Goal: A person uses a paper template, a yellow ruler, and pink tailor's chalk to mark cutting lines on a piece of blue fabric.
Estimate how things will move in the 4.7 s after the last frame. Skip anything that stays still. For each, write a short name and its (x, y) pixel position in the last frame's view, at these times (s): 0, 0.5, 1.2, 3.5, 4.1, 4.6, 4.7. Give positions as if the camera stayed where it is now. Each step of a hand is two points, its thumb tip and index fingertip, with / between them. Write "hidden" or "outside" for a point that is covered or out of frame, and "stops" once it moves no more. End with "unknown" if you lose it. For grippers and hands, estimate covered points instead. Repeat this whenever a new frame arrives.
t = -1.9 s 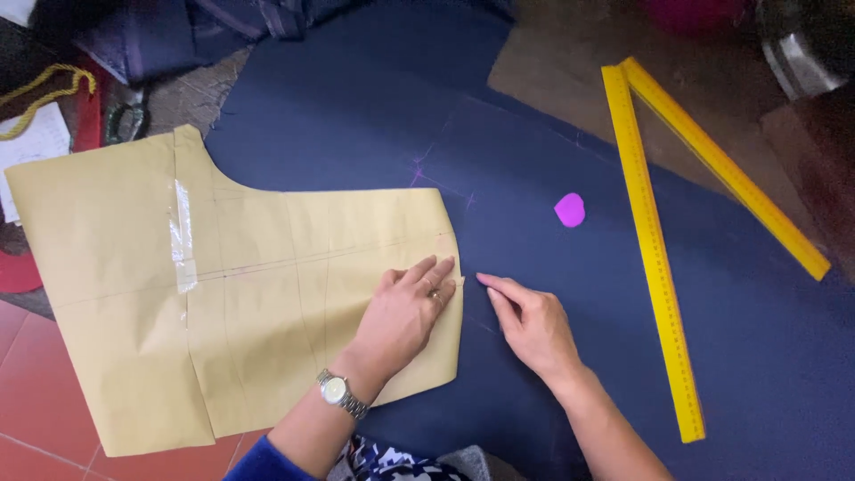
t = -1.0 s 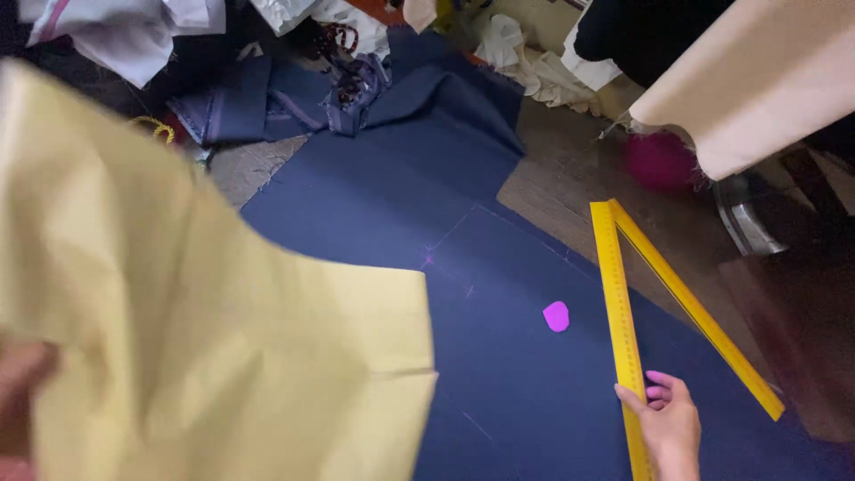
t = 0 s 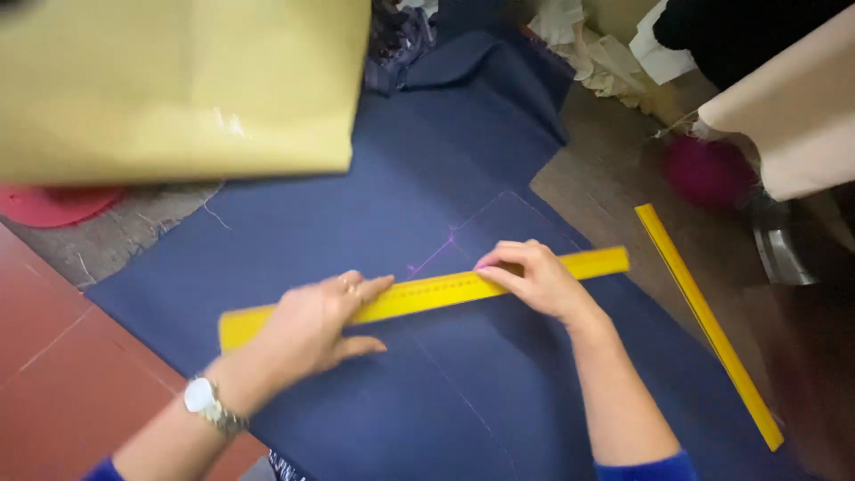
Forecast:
tan paper template: (180, 80) (234, 186) (241, 181) (332, 111) stops
wide yellow ruler: (427, 294) (355, 330) (383, 318) (383, 318) (389, 344) (377, 338) (380, 336)
pink tailor's chalk: (573, 321) (573, 322) hidden (571, 325) (578, 272) (508, 224) (506, 226)
left hand: (373, 340)/(383, 279) (332, 383)/(320, 337) (170, 162)/(94, 133) (261, 282)/(250, 256) (365, 379)/(354, 375) (357, 400)/(343, 353) (356, 396)/(343, 352)
right hand: (481, 272)/(476, 275) (582, 312)/(595, 302) unknown

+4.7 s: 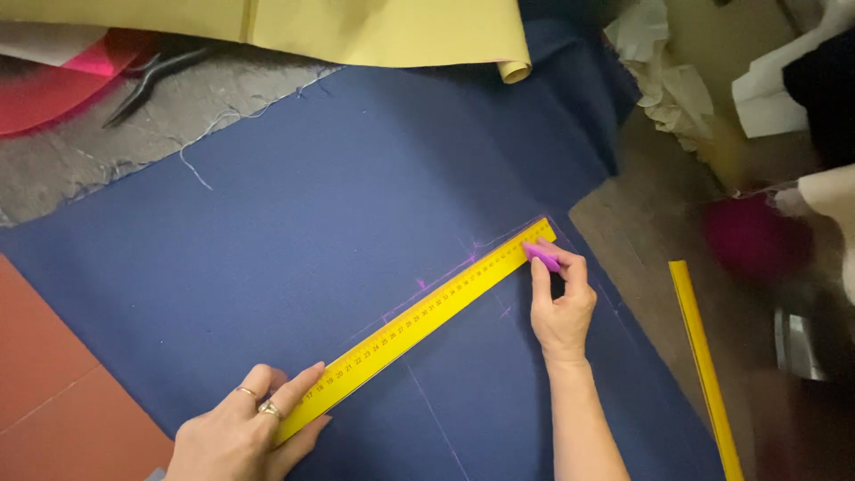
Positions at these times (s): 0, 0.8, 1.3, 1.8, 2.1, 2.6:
wide yellow ruler: (367, 361) (352, 365) (340, 370) (340, 368) stops
pink tailor's chalk: (541, 257) (526, 261) stops
right hand: (534, 260)/(538, 250) (514, 269)/(518, 254) (515, 270)/(519, 256) stops

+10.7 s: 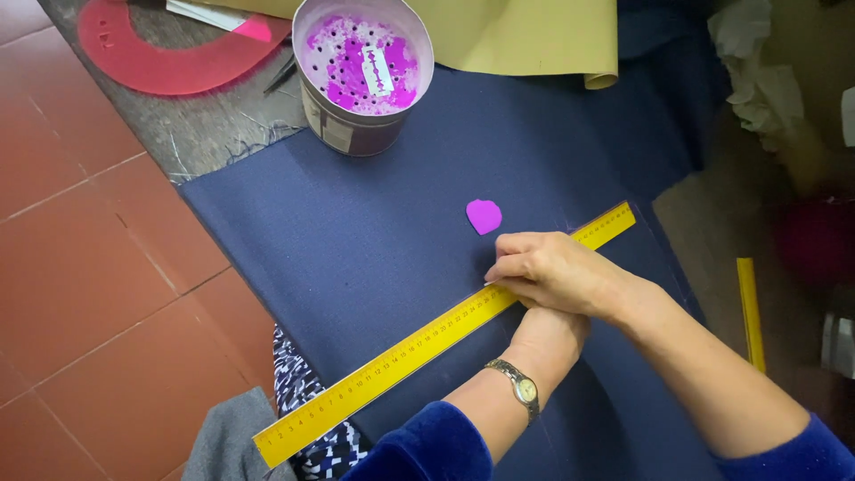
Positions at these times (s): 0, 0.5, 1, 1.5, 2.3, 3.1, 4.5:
wide yellow ruler: (448, 330) (448, 327) (440, 332) (447, 324) (460, 314) (438, 405) (475, 314)
white tailor's chalk: (490, 282) (526, 264) (560, 246) (595, 229) (656, 229) (629, 362) (673, 227)
left hand: (559, 327)/(556, 315) (547, 324)/(545, 306) (545, 323)/(563, 294) (529, 324)/(564, 290) (505, 323)/(524, 292) (440, 393)/(423, 394) (444, 354)/(449, 300)
right hand: (499, 286)/(495, 289) (474, 302)/(473, 308) (560, 252)/(570, 254) (601, 236)/(593, 230) (654, 239)/(654, 233) (627, 371)/(626, 361) (668, 231)/(673, 227)

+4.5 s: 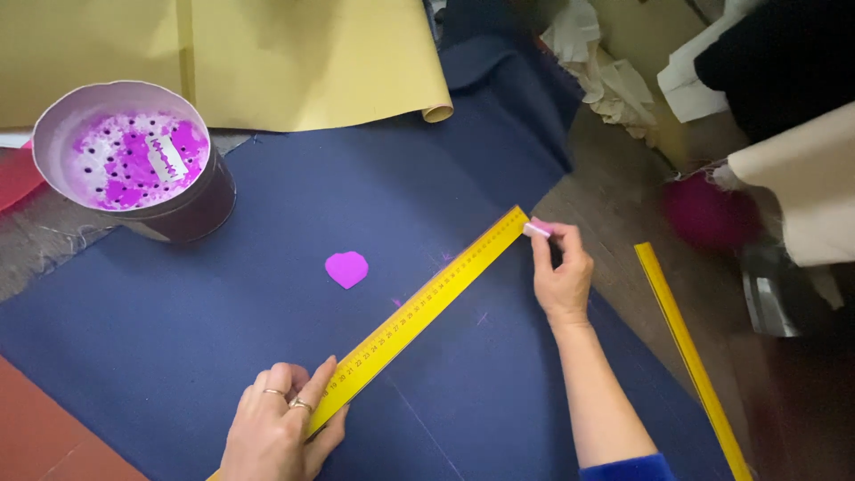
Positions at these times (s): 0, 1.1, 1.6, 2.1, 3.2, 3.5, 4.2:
wide yellow ruler: (358, 366) (356, 357) (354, 354) (371, 349) (365, 351) (367, 350) (335, 377)
white tailor's chalk: (537, 230) (535, 233) (532, 233) (537, 227) (457, 250) (500, 221) (530, 314)
left hand: (341, 416)/(333, 357) (340, 395)/(336, 345) (399, 368)/(407, 338) (489, 307)/(491, 278) (490, 300)/(487, 278) (491, 301)/(490, 274) (312, 422)/(299, 373)
right hand: (534, 234)/(539, 229) (529, 236)/(535, 234) (525, 236)/(533, 234) (533, 229)/(537, 228) (455, 255)/(464, 257) (503, 220)/(504, 223) (529, 316)/(530, 311)

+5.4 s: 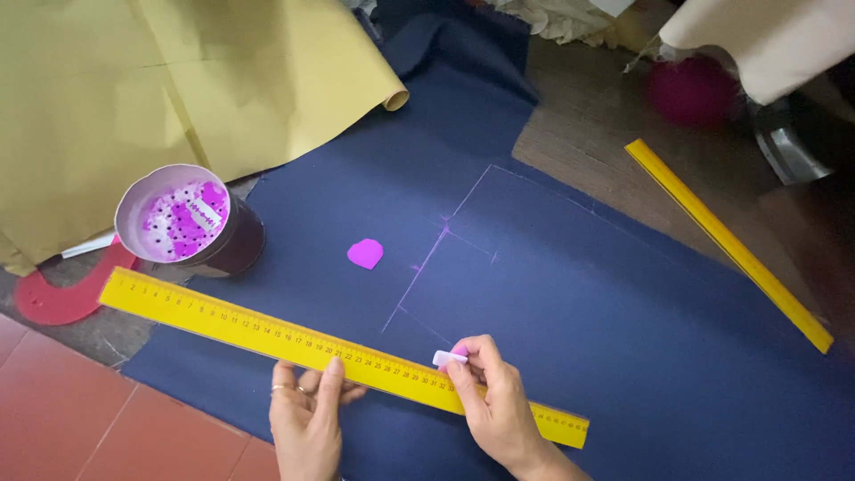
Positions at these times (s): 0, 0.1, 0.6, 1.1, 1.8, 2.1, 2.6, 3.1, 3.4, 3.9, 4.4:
wide yellow ruler: (341, 358) (345, 360) (350, 348) (176, 290) (296, 284) (322, 338) (341, 367) (350, 361) (349, 363) (351, 358) (337, 362)
white tailor's chalk: (449, 359) (451, 359) (457, 357) (552, 259) (534, 258) (527, 261) (505, 240) (494, 224) (490, 223) (471, 219) (494, 210)
left hand: (342, 362)/(316, 343) (352, 364)/(329, 344) (358, 347)/(335, 326) (186, 339)/(181, 336) (297, 266)/(290, 256) (329, 328)/(323, 300) (353, 366)/(341, 331) (352, 366)/(345, 331) (356, 372)/(348, 337) (351, 363)/(348, 332) (348, 361)/(336, 331)
right hand: (442, 371)/(443, 365) (447, 369)/(447, 366) (455, 366)/(453, 359) (552, 262)/(556, 257) (534, 261)/(536, 256) (527, 262)/(528, 260) (507, 239)/(503, 235) (495, 227)/(495, 224) (489, 228)/(490, 221) (472, 223)/(472, 219) (494, 211)/(498, 208)

